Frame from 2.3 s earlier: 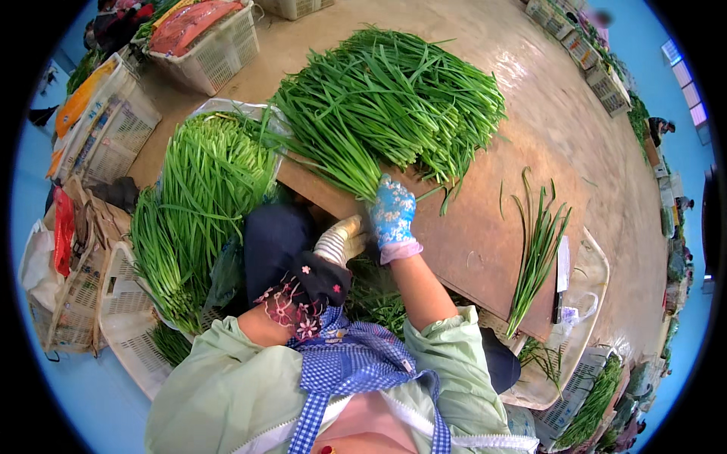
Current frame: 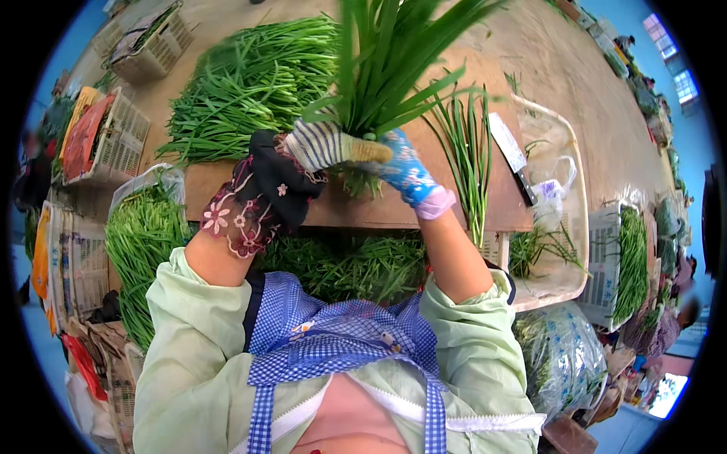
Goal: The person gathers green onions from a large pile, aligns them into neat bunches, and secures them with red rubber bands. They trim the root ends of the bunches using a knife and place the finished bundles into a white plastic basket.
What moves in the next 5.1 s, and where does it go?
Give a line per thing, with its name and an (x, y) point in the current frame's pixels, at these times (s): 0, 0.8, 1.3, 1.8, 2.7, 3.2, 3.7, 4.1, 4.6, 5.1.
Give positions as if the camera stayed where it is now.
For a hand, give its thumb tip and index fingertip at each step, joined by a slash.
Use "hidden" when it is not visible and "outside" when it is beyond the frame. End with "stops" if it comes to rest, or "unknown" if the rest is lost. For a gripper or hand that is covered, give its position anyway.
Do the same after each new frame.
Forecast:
bunch of green onions: (373, 96) (165, 219) (182, 248) (173, 244) (158, 237) (180, 230) (227, 228) (209, 224) (215, 229) (218, 229)
left hand: (383, 153)/(385, 121) (126, 211)/(132, 211) (147, 245)/(146, 215) (139, 246)/(129, 219) (120, 239)/(112, 222) (142, 237)/(137, 221) (185, 222)/(199, 200) (163, 214)/(175, 197) (179, 218)/(189, 211) (178, 217)/(190, 207)
right hand: (342, 159)/(351, 128) (354, 250)/(358, 220) (330, 246)/(317, 237) (363, 248)/(369, 229) (400, 279)/(397, 275) (303, 236)/(286, 225) (350, 202)/(343, 200) (371, 233)/(363, 212) (323, 246)/(315, 240) (325, 258)/(318, 248)

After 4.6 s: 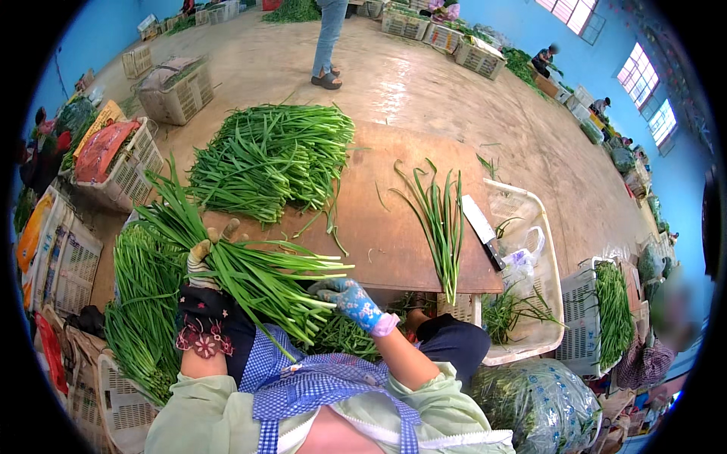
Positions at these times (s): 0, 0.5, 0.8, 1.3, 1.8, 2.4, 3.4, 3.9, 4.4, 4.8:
bunch of green onions: (233, 261) (235, 262) (226, 263) (223, 258) (238, 264) (230, 249) (250, 258) (231, 257) (238, 260) (248, 261)
left hand: (204, 244)/(214, 241) (203, 244)/(215, 238) (186, 245)/(202, 234) (192, 243)/(209, 226) (212, 247)/(219, 238) (190, 225)/(205, 218) (222, 237)/(240, 227) (193, 232)/(204, 225) (210, 233)/(220, 230) (220, 240)/(231, 235)
right hand: (319, 294)/(313, 290) (320, 304)/(314, 296) (336, 305)/(330, 298) (330, 279)/(319, 271) (312, 295)/(313, 281) (372, 324)/(375, 320) (331, 279)/(329, 265) (386, 318)/(385, 306) (328, 299)/(322, 280) (352, 286)/(351, 278)

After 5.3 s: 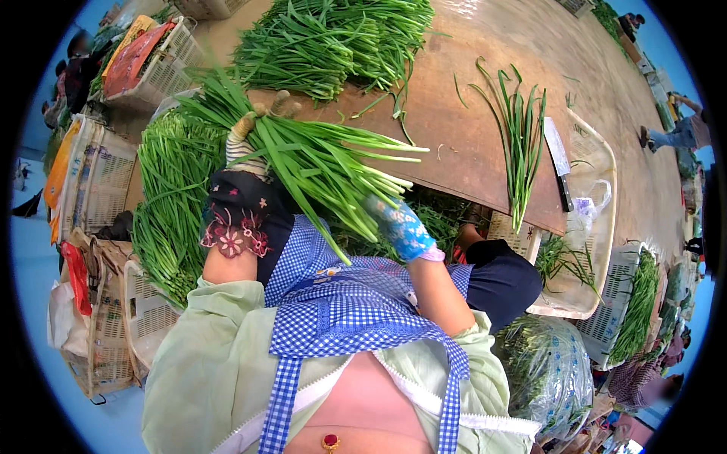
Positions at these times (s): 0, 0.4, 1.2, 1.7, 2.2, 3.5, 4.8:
left hand: (244, 120)/(263, 108) (228, 126)/(242, 118) (232, 120)/(243, 117) (245, 122)/(260, 117) (221, 120)/(243, 107) (250, 111)/(263, 102) (234, 116)/(246, 107)
right hand: (373, 201)/(361, 190) (423, 220)/(418, 218) (418, 202)/(424, 184) (428, 205)/(430, 204) (410, 214)/(411, 208) (366, 191)/(370, 186) (436, 234)/(443, 219)

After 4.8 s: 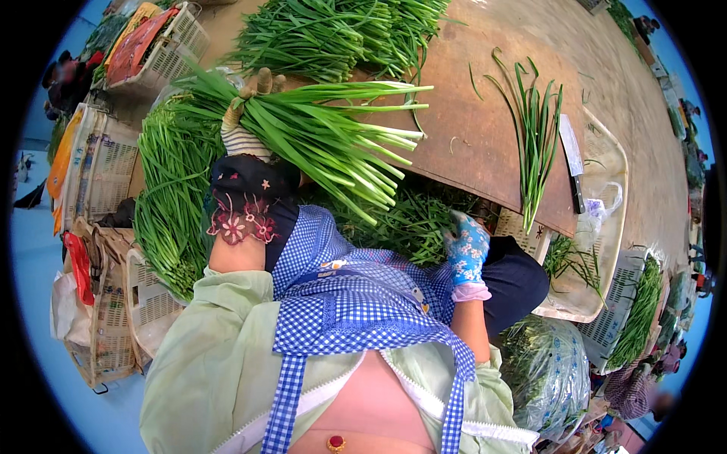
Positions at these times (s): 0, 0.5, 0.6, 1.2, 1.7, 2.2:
right hand: (444, 229)/(453, 214) (376, 200)/(368, 180) (373, 204)/(375, 184) (372, 194)/(378, 188) (422, 212)/(424, 213) (368, 191)/(359, 174)

